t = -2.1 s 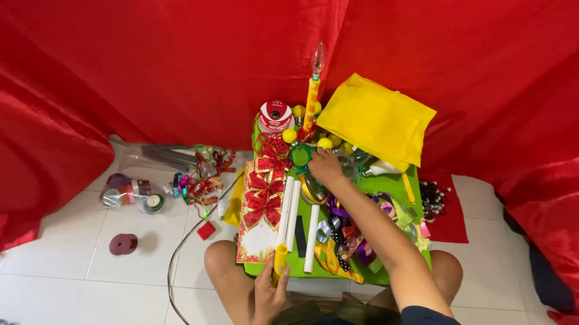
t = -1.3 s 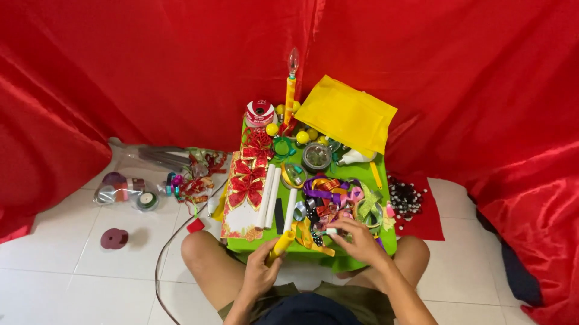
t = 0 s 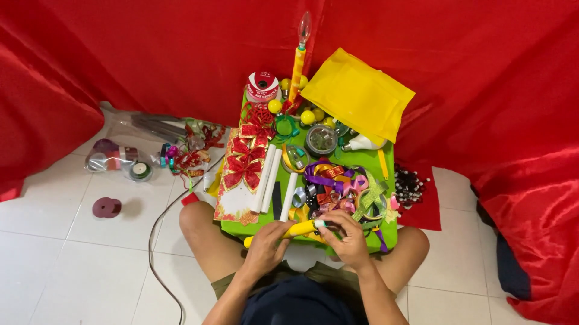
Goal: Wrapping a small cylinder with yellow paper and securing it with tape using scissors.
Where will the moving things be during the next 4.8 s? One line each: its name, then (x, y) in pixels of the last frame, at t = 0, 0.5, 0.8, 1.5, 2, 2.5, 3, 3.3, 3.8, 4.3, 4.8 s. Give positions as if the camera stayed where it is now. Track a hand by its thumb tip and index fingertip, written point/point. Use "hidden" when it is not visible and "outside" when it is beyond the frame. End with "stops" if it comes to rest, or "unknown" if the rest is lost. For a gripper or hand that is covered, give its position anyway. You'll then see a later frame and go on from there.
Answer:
yellow wrapped tube: (282, 234) (301, 232) (302, 234) (303, 234) (304, 235) (304, 235) (307, 232) (316, 233) (321, 243) stops
small white and teal bulb socket: (319, 224) (320, 221) (318, 218) (318, 218) (317, 219) (315, 220) (323, 215) (335, 208) hidden hidden hidden
left hand: (289, 241)/(294, 222) (298, 243)/(299, 223) (303, 245)/(303, 224) (304, 245)/(304, 224) (301, 249)/(304, 226) (301, 248)/(303, 227) (305, 244)/(305, 224) (314, 249)/(311, 230) (316, 256)/(312, 241) stops
right hand: (321, 230)/(322, 219) (320, 227)/(318, 214) (314, 233)/(318, 211) (306, 236)/(319, 208) (302, 236)/(316, 209) (302, 233)/(314, 210) (308, 230)/(324, 204) (328, 223)/(336, 197) (352, 217)/(338, 236) stops

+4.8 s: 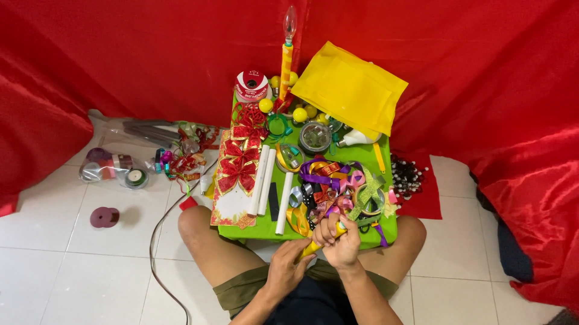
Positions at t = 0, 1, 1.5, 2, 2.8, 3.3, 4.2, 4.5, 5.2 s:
yellow wrapped tube: (318, 244) (307, 231) (270, 227) (260, 221) (261, 219) (264, 220) (278, 226) (280, 229) (282, 223)
small white and teal bulb socket: hidden (320, 208) (273, 188) (260, 183) (262, 181) (266, 182) (311, 213) (315, 217) (318, 212)
clear candle light bulb: hidden hidden (329, 128) (318, 114) hidden hidden (332, 207) (336, 214) (339, 206)
left hand: (313, 257)/(310, 240) (306, 249)/(307, 244) (277, 232)/(279, 229) (268, 225)/(269, 221) (270, 223)/(271, 217) (273, 225)/(274, 221) (276, 236)/(274, 221) (278, 238)/(278, 223) (278, 232)/(278, 216)
right hand: (344, 217)/(337, 233) (325, 195)/(311, 216) (327, 129)/(328, 122) (323, 121)/(316, 110) (336, 127)/(324, 113) (341, 124)/(333, 114) (348, 216)/(341, 200) (348, 219)/(340, 204) (349, 208)/(344, 193)

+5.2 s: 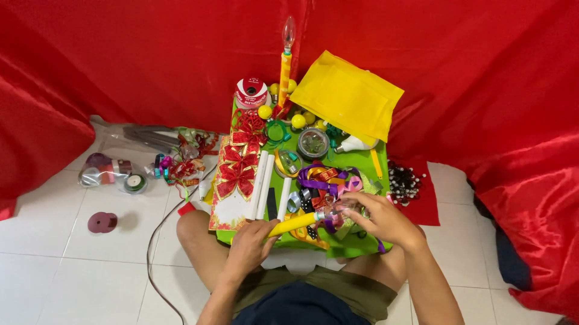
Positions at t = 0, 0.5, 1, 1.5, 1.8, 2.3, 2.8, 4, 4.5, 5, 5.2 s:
yellow wrapped tube: (281, 227) (277, 229) (281, 230) (277, 233) (276, 234) (276, 229) (285, 222) (265, 226) (257, 221) (276, 233) (284, 231)
small white and teal bulb socket: (317, 217) (317, 218) (317, 220) (314, 222) (314, 223) (316, 216) (303, 199) (216, 208) (206, 208) (251, 191) (264, 188)
clear candle light bulb: (337, 211) (337, 212) (339, 215) (335, 218) (335, 219) (337, 209) (314, 185) (195, 201) (185, 202) (240, 175) (256, 170)
left hand: (277, 237)/(277, 221) (275, 237)/(277, 221) (278, 238)/(279, 223) (276, 243)/(277, 226) (274, 241)/(275, 225) (274, 234)/(275, 219) (286, 235)/(284, 222) (269, 226)/(274, 220) (261, 221)/(266, 215) (283, 236)/(290, 228) (280, 229)/(288, 216)
right hand: (347, 213)/(342, 198) (346, 217)/(342, 203) (352, 224)/(344, 197) (346, 221)/(340, 206) (337, 228)/(333, 209) (338, 213)/(336, 206) (353, 210)/(324, 199) (300, 264)/(299, 242) (315, 256)/(310, 236) (300, 254)/(285, 255) (305, 255)/(292, 256)

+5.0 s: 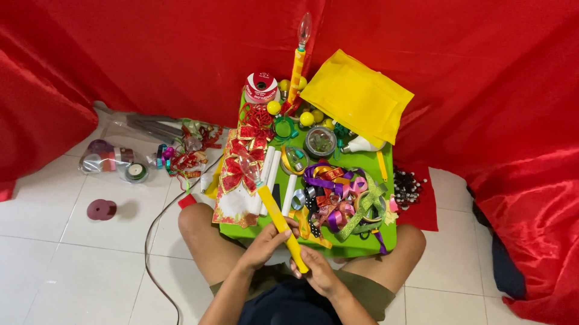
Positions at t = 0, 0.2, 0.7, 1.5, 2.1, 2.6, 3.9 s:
yellow wrapped tube: (282, 228) (291, 227) (288, 222) (275, 229) (260, 232) (247, 228) (252, 198)
small white and teal bulb socket: (260, 185) (273, 183) (271, 180) (253, 187) (243, 189) (237, 183) (264, 158)
clear candle light bulb: (250, 168) (266, 164) (263, 163) (245, 170) (237, 174) (234, 168) (268, 147)
green glitter ribbon: (365, 201) (365, 201) (365, 201) (365, 201) (359, 216) (355, 218) (329, 197)
left hand: (288, 231)/(295, 224) (286, 224)/(294, 212) (286, 221)/(290, 210) (276, 223)/(285, 207) (264, 225)/(267, 216) (253, 220)/(251, 212) (299, 223)/(302, 213)
right hand: (304, 250)/(289, 250) (309, 252)/(296, 253) (306, 254)/(296, 247) (300, 258)/(282, 255) (364, 194)/(366, 184) (362, 188)/(369, 174) (329, 218)/(331, 200)

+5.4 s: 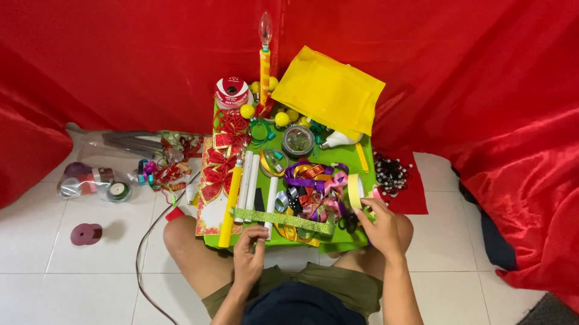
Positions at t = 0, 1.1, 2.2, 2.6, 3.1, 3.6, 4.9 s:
pale yellow tape roll: (356, 192) (296, 239) (291, 230) stops
left hand: (262, 238)/(265, 236) (280, 255)/(283, 237) (282, 247)/(279, 240) (280, 245)/(279, 239) stops
right hand: (357, 212)/(361, 202) (315, 247)/(316, 219) (297, 252)/(303, 237) (297, 252)/(301, 238) stops

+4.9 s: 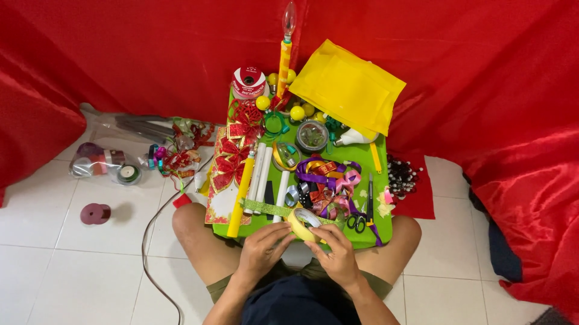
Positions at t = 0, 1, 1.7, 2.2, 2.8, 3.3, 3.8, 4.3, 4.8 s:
left hand: (291, 238)/(288, 229) (291, 237)/(292, 227) (291, 234)/(290, 228) (291, 232)/(289, 228) (291, 234)/(291, 225) (290, 230)/(287, 224) (294, 231)/(293, 222) (292, 227)/(290, 223) (288, 225)/(288, 223)

